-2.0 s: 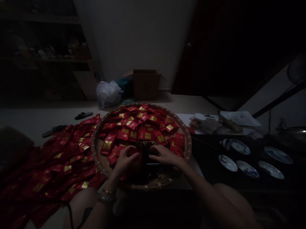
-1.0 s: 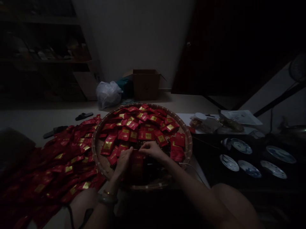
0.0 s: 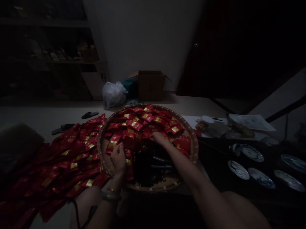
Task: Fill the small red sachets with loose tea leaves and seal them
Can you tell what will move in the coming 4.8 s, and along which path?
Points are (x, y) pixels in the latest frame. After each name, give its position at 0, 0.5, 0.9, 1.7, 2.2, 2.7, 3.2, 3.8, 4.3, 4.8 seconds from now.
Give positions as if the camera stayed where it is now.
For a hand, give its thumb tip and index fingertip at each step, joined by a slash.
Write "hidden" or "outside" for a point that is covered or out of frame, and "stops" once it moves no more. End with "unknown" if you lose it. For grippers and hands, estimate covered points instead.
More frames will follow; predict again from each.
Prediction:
red sachet with gold label: hidden (152, 139) (153, 147) (150, 164) (149, 164) (145, 162) (145, 162) (146, 158) stops
left hand: (121, 144)/(125, 144) (131, 147)/(131, 142) (125, 144)/(120, 137) (144, 155)/(145, 156) (144, 155)/(144, 157) (143, 153)/(144, 154) (145, 157)/(144, 158) (143, 154)/(146, 151) (145, 159)/(147, 150) (143, 161)/(148, 153)
right hand: (151, 139)/(151, 139) (155, 138)/(155, 128) (155, 147)/(158, 131) (151, 151)/(144, 146) (148, 149)/(146, 148) (150, 153)/(147, 156) (149, 158)/(145, 162) (142, 158)/(147, 167) (146, 151)/(139, 153) (151, 151)/(142, 158)

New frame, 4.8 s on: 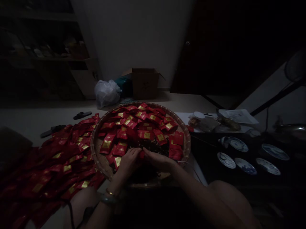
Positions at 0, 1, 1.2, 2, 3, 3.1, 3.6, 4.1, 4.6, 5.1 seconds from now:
red sachet with gold label: (141, 155) (134, 150) (134, 151) (133, 149) (135, 152) (135, 152) (133, 152) (135, 151) (134, 151) (135, 156)
left hand: (138, 159)/(142, 151) (136, 152)/(134, 146) (136, 152)/(135, 146) (135, 151)/(135, 147) (132, 151)/(135, 151) (132, 150)/(135, 151) (132, 149)/(135, 150) (139, 156)/(133, 138) (135, 156)/(137, 148) (140, 161)/(141, 151)
right hand: (145, 149)/(137, 156) (143, 147)/(141, 142) (142, 136)/(143, 131) (137, 146)/(135, 139) (141, 158)/(136, 154) (143, 152)/(139, 149) (137, 152)/(135, 151) (136, 150)/(134, 150) (139, 141)/(136, 140) (134, 153)/(134, 154)

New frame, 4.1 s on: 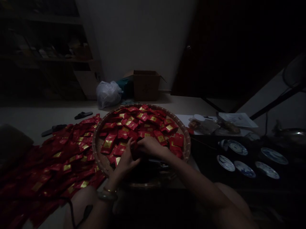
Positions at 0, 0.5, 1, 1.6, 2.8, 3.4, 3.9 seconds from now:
red sachet with gold label: (135, 151) (134, 151) (136, 156) (135, 159) (135, 150) (139, 154) (137, 157)
left hand: (139, 156)/(134, 139) (136, 156)/(138, 149) (141, 161)/(142, 151) (134, 146)/(134, 150) (141, 156)/(138, 149) (142, 166)/(143, 156) (142, 161)/(142, 155)
right hand: (137, 150)/(135, 150) (140, 141)/(137, 140) (135, 154)/(135, 154) (135, 147)/(135, 140) (140, 143)/(141, 144) (138, 143)/(142, 146) (134, 146)/(136, 148)

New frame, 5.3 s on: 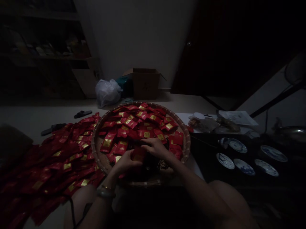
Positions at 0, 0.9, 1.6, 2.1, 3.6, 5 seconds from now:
red sachet with gold label: (138, 156) (138, 157) (136, 159) (136, 160) (117, 139) (117, 139)
black handheld heat sealer: (150, 149) (150, 149) (151, 143) hidden (164, 149) (164, 149)
left hand: (142, 164)/(143, 154) (142, 165)/(143, 154) (139, 151)/(138, 148) (136, 147)/(136, 149) (109, 143)/(100, 140) (136, 149)/(139, 146)
right hand: (141, 146)/(138, 142) (142, 147)/(139, 141) (145, 144)/(144, 138) (136, 149)/(135, 145) (148, 140)/(148, 135) (142, 141)/(138, 134)

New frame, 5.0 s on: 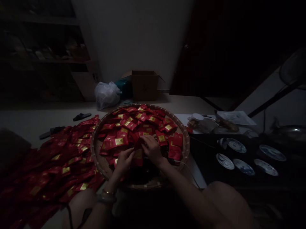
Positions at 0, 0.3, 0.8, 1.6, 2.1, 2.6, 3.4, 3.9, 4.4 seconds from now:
red sachet with gold label: (138, 155) (137, 153) (138, 154) (137, 158) (137, 157) (138, 154) (133, 150) (134, 151) (136, 153)
left hand: (135, 152)/(138, 148) (134, 151)/(137, 147) (135, 151)/(139, 148) (137, 153)/(138, 154) (135, 151)/(137, 151) (136, 157)/(138, 147) (135, 152)/(130, 143) (135, 154)/(132, 142) (137, 155)/(138, 146)
right hand: (142, 143)/(137, 136) (142, 144)/(139, 137) (141, 147)/(143, 148) (135, 167)/(142, 167) (135, 162)/(142, 168) unknown

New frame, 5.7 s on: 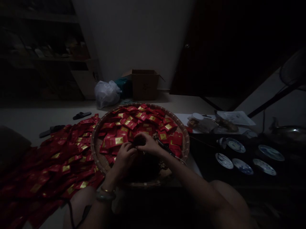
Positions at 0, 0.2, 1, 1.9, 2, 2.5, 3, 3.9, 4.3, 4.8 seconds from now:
left hand: (135, 151)/(138, 153) (135, 151)/(139, 151) (134, 153)/(136, 153) (136, 156)/(134, 159) (134, 156)/(135, 157) (132, 156)/(136, 157) (130, 151)/(134, 152) (137, 154)/(138, 156) (140, 159)/(139, 148) (140, 164)/(141, 150)
right hand: (137, 147)/(135, 138) (137, 149)/(135, 138) (137, 151)/(134, 147) (149, 168)/(144, 150) (147, 170)/(143, 155) (136, 148)/(132, 136) (135, 152)/(135, 150) (141, 158)/(140, 152) (139, 145)/(141, 150) (137, 155)/(135, 146)

